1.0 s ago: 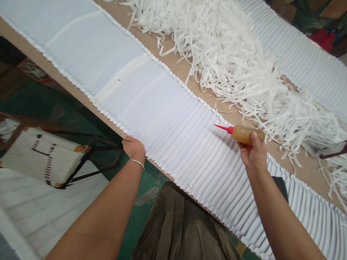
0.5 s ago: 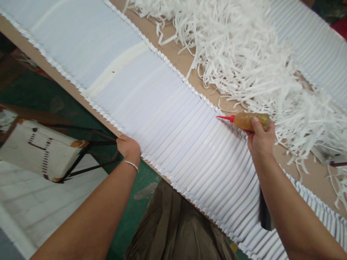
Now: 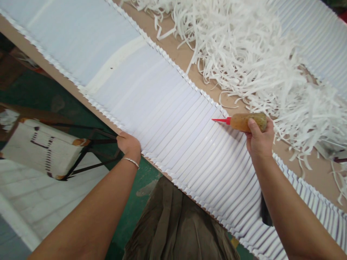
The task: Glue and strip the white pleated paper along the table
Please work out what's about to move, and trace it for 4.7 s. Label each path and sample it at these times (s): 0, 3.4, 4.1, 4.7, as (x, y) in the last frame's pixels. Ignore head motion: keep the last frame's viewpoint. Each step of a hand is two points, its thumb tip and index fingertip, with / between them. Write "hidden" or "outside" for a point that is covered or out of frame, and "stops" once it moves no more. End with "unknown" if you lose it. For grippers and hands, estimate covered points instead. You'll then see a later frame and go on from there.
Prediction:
amber glue bottle with red nozzle: (244, 122) (199, 168) (243, 118) (235, 114)
right hand: (251, 121)/(261, 116) (199, 175)/(214, 157) (251, 117)/(260, 113) (240, 111)/(251, 106)

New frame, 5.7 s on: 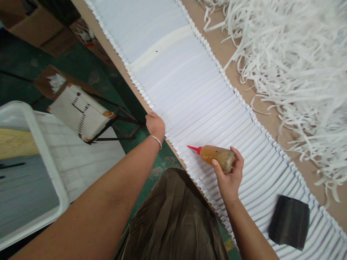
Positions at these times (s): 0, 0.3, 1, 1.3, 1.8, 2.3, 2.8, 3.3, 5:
amber glue bottle with red nozzle: (215, 156) (218, 160) (269, 109) (263, 114) (238, 133) (208, 152) (262, 122) (264, 104) (260, 114)
right hand: (213, 162)/(232, 149) (211, 170)/(232, 157) (278, 106)/(289, 107) (271, 112)/(283, 110) (242, 134)/(258, 127) (207, 157)/(225, 144) (259, 125)/(291, 116) (271, 101)/(286, 101) (259, 116)/(286, 109)

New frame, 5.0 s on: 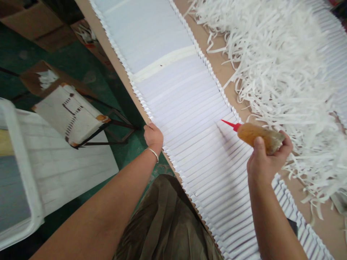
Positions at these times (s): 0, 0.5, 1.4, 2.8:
amber glue bottle with red nozzle: (256, 136) (257, 119) (218, 145) (253, 116)
right hand: (256, 139)/(280, 135) (264, 117)/(274, 119) (218, 149)/(237, 138) (259, 113)/(269, 114)

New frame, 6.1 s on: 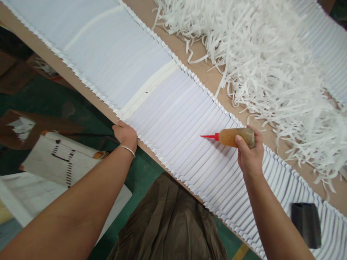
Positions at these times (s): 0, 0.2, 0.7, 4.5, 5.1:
amber glue bottle with red nozzle: (233, 137) (224, 147) (203, 168) (226, 130) (196, 161)
right hand: (237, 138)/(248, 128) (227, 150)/(239, 137) (203, 173)/(217, 157) (229, 130)/(242, 121) (194, 165)/(210, 149)

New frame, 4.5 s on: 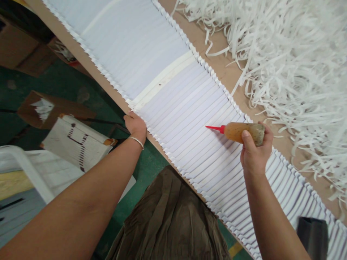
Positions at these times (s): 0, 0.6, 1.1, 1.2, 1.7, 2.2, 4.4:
amber glue bottle with red nozzle: (240, 132) (205, 160) (255, 129) (255, 125) (256, 108) (232, 130) (231, 124)
right hand: (244, 133)/(259, 124) (203, 164)/(221, 150) (242, 141)/(277, 128) unknown

